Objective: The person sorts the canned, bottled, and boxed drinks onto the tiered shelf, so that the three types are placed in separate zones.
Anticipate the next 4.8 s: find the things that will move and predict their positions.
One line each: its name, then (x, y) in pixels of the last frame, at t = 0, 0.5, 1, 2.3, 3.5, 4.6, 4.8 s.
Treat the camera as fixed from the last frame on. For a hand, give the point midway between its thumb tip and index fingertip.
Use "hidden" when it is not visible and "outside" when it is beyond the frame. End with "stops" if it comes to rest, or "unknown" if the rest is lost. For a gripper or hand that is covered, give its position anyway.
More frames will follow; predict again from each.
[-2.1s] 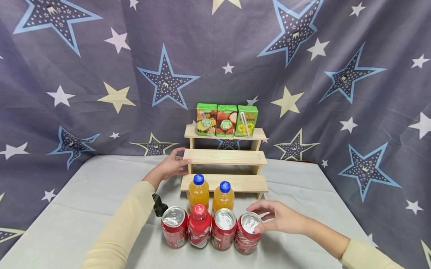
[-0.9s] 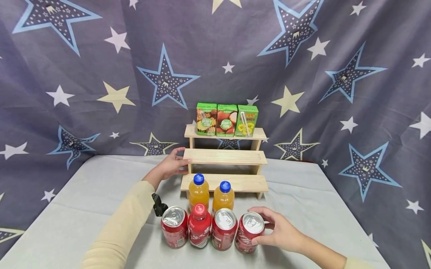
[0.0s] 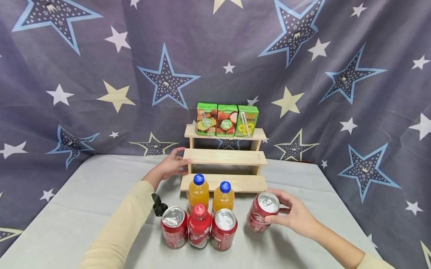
red soda can: (263, 213) (262, 198) (257, 181) (225, 155) (210, 146) stops
right hand: (260, 204) (261, 188) (255, 171) (221, 144) (206, 135) (204, 131) (206, 131)

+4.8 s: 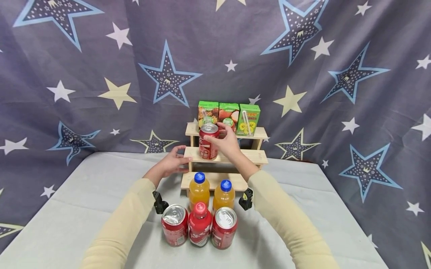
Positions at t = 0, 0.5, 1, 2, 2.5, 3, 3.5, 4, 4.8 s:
right hand: (207, 130) (211, 133) (216, 137) (228, 158) (233, 172) (234, 192) (231, 209) (229, 216) (221, 222)

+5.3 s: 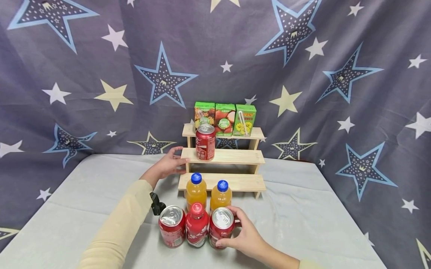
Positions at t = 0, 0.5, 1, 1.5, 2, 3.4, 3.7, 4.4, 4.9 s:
red soda can: (221, 229) (221, 230) (229, 230) (242, 222) (253, 207) (251, 180) (250, 173) (243, 159) (237, 151)
right hand: (216, 222) (216, 222) (223, 222) (237, 214) (250, 199) (250, 173) (248, 165) (240, 151) (234, 143)

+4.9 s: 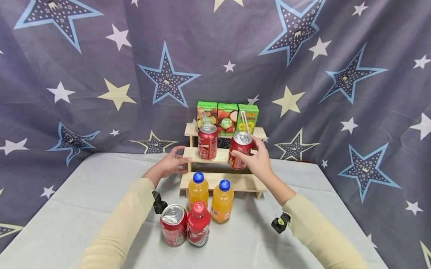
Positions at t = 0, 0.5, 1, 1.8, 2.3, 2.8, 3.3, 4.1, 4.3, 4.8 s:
red soda can: (240, 151) (234, 147) (230, 145) (226, 141) (216, 139) stops
right hand: (236, 142) (232, 139) (227, 137) (225, 134) (229, 133) (221, 139) (181, 179) (161, 211) (160, 213) (164, 219)

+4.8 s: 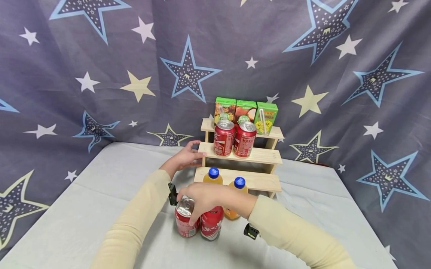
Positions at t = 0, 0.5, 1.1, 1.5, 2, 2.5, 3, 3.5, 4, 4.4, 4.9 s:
red soda can: (186, 218) (186, 219) (182, 219) (179, 210) (186, 190) (204, 179) (227, 171) (242, 162) (257, 156) (267, 154) (276, 151)
right hand: (180, 211) (181, 213) (177, 212) (175, 202) (183, 180) (202, 169) (226, 162) (243, 153) (257, 146) (267, 144) (277, 140)

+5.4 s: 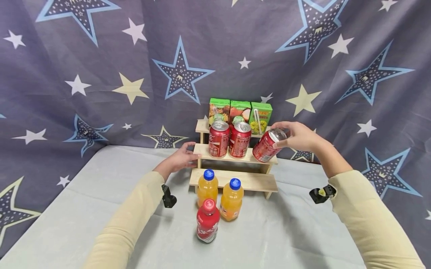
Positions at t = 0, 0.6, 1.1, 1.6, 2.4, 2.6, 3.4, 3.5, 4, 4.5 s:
right hand: (268, 136) (260, 134) (259, 131) (257, 129) (261, 129) (262, 132) (263, 153) (261, 157) (246, 180) (235, 191)

